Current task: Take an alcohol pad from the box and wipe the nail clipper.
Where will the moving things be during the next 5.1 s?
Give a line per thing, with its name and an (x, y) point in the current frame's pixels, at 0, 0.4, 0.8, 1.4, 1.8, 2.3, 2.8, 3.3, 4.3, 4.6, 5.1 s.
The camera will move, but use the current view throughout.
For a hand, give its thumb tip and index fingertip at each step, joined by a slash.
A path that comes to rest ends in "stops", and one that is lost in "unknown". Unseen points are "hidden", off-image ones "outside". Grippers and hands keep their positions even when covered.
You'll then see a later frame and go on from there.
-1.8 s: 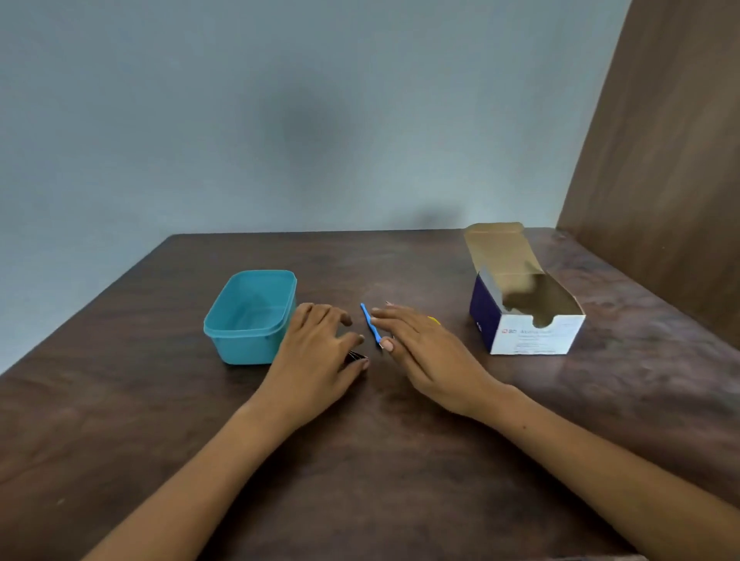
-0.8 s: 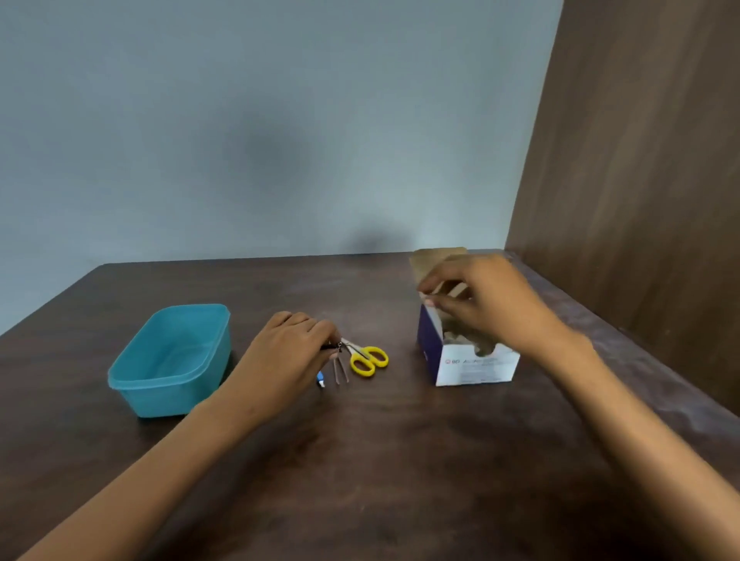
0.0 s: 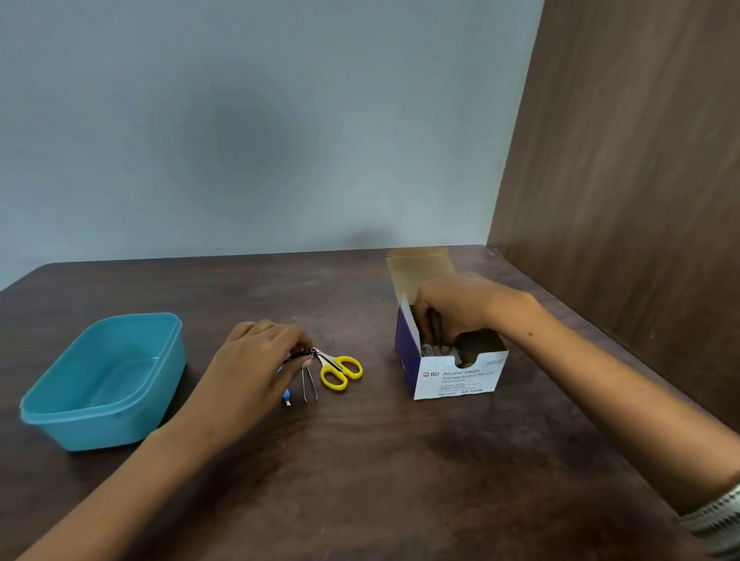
silver nail clipper: (301, 353) (290, 351) (289, 347) (298, 363) (292, 368) (290, 355) (288, 361) (289, 366) (291, 376) stops
white alcohol pad: hidden (447, 319) (317, 316) (300, 354) (292, 352) (292, 370) (303, 368) (315, 352) (298, 366) stops
left hand: (312, 359)/(306, 360) (302, 358)/(300, 356) (294, 353)/(293, 349) (282, 358)/(289, 343) (279, 353)/(282, 343) (281, 354)/(282, 343) (289, 369)/(287, 348) (282, 360)/(288, 347) (285, 364)/(292, 350) (287, 365)/(292, 351) (292, 368)/(295, 357)
right hand: (446, 341)/(427, 340) (443, 313)/(435, 309) (335, 308)/(320, 312) (307, 355)/(304, 343) (297, 354)/(297, 341) (282, 372)/(291, 353) (282, 377)/(289, 359) (304, 352)/(309, 342) (291, 368)/(294, 370) (291, 365)/(296, 365) (293, 376)/(296, 375)

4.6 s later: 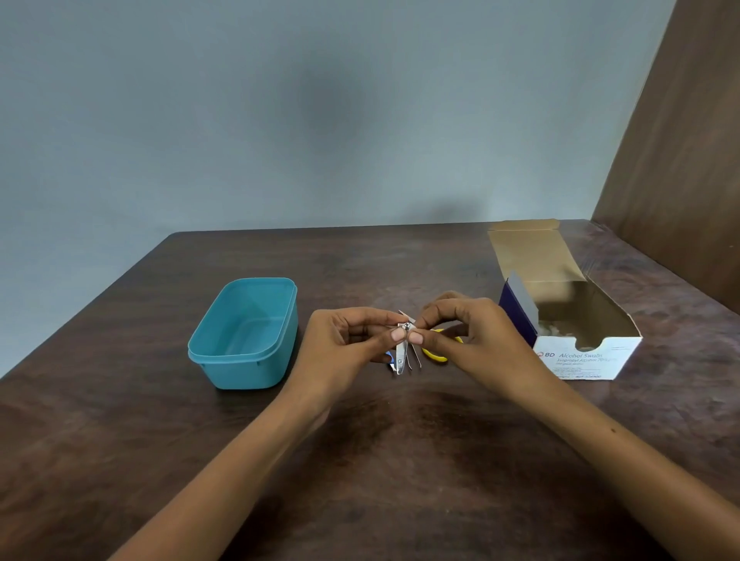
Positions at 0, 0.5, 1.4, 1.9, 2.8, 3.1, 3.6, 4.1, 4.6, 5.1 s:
silver nail clipper: (401, 345) (402, 348) (391, 329) (399, 347) (400, 342) (399, 344) (400, 330) (397, 330) (394, 328) (396, 319)
white alcohol pad: (413, 333) (413, 338) (423, 346) (400, 328) (415, 337) (410, 335) (415, 343) (409, 352) (415, 343) (403, 329)
left hand: (402, 332)/(407, 320) (407, 335)/(409, 326) (389, 320)/(392, 308) (400, 333)/(404, 319) (402, 330)/(405, 314) (402, 331)/(403, 316) (392, 326)/(395, 309) (397, 337)/(396, 310) (394, 325)/(395, 306) (393, 322)/(399, 308)
right hand: (405, 332)/(409, 333) (406, 344)/(408, 343) (416, 350)/(421, 353) (407, 329)/(398, 322) (414, 341)/(413, 343) (407, 336)/(405, 340) (410, 342)/(414, 344) (402, 351)/(407, 353) (412, 348)/(413, 340) (410, 330)/(396, 316)

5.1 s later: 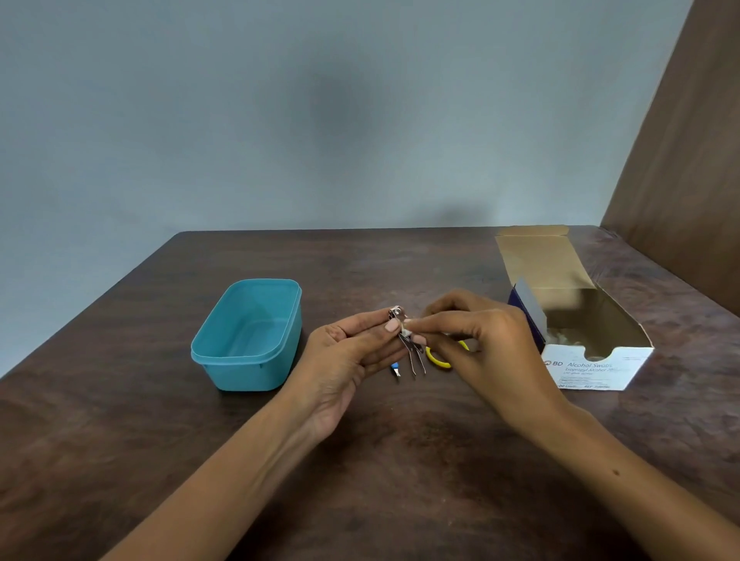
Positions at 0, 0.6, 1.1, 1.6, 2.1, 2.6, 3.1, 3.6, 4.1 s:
silver nail clipper: (401, 324) (409, 335) (403, 333) (404, 334) (397, 327) (403, 340) (396, 328) (395, 325) (416, 340)
white alcohol pad: (408, 334) (416, 339) (425, 314) (426, 322) (403, 342) (406, 327) (398, 333) (403, 345) (429, 313)
left hand: (398, 328)/(405, 312) (404, 335)/(413, 326) (397, 327)/(407, 319) (399, 327)/(408, 319) (394, 324)/(404, 319) (400, 328)/(409, 323) (392, 326)/(401, 320) (392, 325)/(400, 320) (419, 357)/(421, 338)
right hand: (416, 335)/(401, 321) (422, 339)/(420, 335) (434, 324)/(429, 309) (434, 324)/(431, 310) (413, 349)/(403, 340) (418, 340)/(405, 332) (409, 346)/(393, 335) (403, 357)/(399, 342) (434, 309)/(428, 302)

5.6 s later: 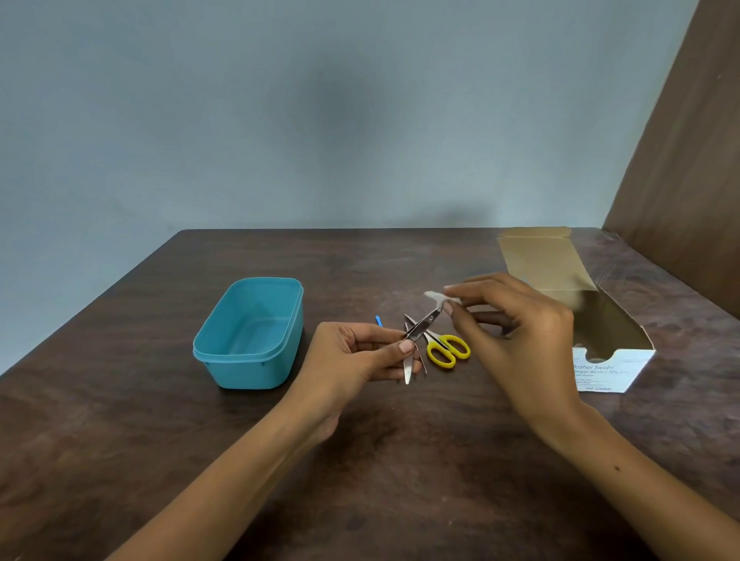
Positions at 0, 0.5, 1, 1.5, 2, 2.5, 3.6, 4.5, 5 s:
silver nail clipper: (416, 332) (400, 338) (401, 322) (402, 325) (404, 327) (406, 333) (410, 339) (411, 348) (415, 347)
white alcohol pad: (439, 298) (406, 333) (410, 328) (409, 335) (433, 306) (412, 327) (415, 323) (413, 330) (428, 320)
left hand: (410, 348)/(413, 336) (398, 340)/(404, 326) (398, 336)/(404, 316) (400, 339)/(403, 311) (404, 338)/(410, 317) (405, 345)/(413, 327) (415, 349)/(412, 323) (413, 346)/(422, 326) (420, 358)/(428, 340)
right hand: (453, 300)/(447, 294) (421, 345)/(415, 337) (424, 342)/(415, 325) (413, 357)/(413, 342) (438, 308)/(443, 302) (424, 342)/(411, 337) (430, 335)/(419, 330) (426, 335)/(419, 324) (428, 321)/(434, 312)

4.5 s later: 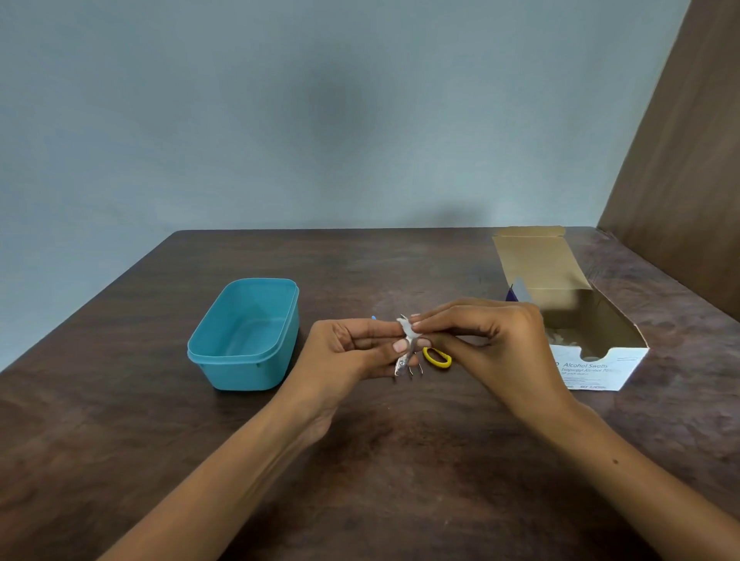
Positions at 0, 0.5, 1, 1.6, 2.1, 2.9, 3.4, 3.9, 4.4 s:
silver nail clipper: (406, 348) (410, 347) (403, 337) (407, 347) (407, 337) (400, 327) (393, 324) (377, 303) (261, 288)
white alcohol pad: (408, 330) (423, 320) (400, 347) (410, 333) (411, 327) (405, 340) (418, 331) (417, 314) (385, 331)
left hand: (408, 346)/(417, 325) (415, 358)/(424, 340) (410, 369)/(415, 335) (414, 373)/(422, 341) (413, 353)/(426, 332) (403, 346)/(416, 328) (397, 335)/(413, 322) (377, 304)/(383, 295) (264, 299)/(256, 290)
right hand: (421, 335)/(414, 324) (423, 321)/(429, 312) (413, 356)/(403, 346) (421, 335)/(411, 330) (424, 329)/(416, 322) (410, 344)/(402, 336) (422, 329)/(422, 321) (422, 313)/(426, 308) (393, 330)/(390, 322)

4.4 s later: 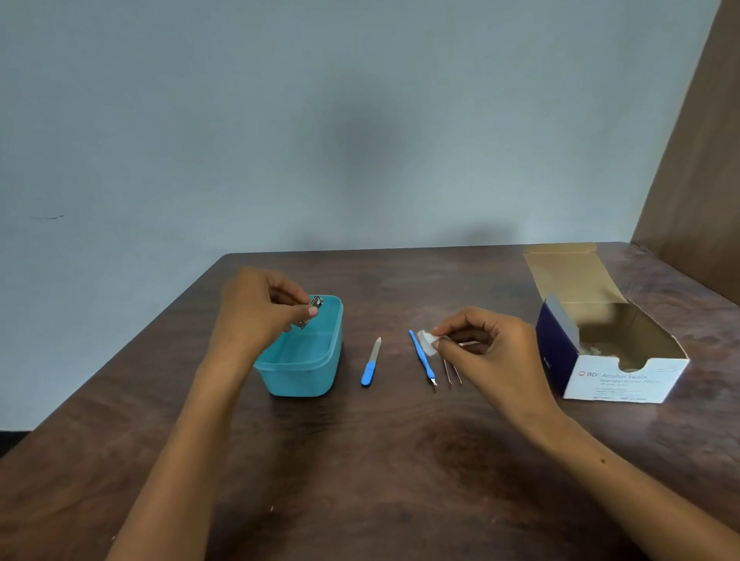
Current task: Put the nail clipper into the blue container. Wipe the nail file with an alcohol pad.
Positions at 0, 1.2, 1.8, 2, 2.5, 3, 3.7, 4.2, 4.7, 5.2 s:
white alcohol pad: (428, 341) (459, 336) (451, 338) (443, 341) (448, 346) (463, 329) (443, 344) (445, 356) (453, 334) (455, 334)
blue-handled nail file: (371, 362) hidden (415, 345) (425, 355) (443, 351) (450, 344) (445, 345) (454, 364) (453, 343) (452, 343)
left hand: (316, 313)/(310, 305) (384, 368)/(388, 355) (398, 352)/(401, 336) (418, 353)/(410, 335) (434, 345)/(430, 326) (431, 348)/(431, 339) (437, 343)/(427, 321) (444, 345)/(422, 321) (448, 366)/(444, 357) (440, 362)/(447, 353)
right hand: (435, 341)/(432, 333) (464, 334)/(464, 331) (456, 337)/(459, 330) (450, 342)/(449, 333) (460, 350)/(451, 343) (471, 327)/(469, 323) (451, 345)/(449, 329) (441, 359)/(451, 338) (454, 334)/(477, 313) (455, 330)/(485, 304)

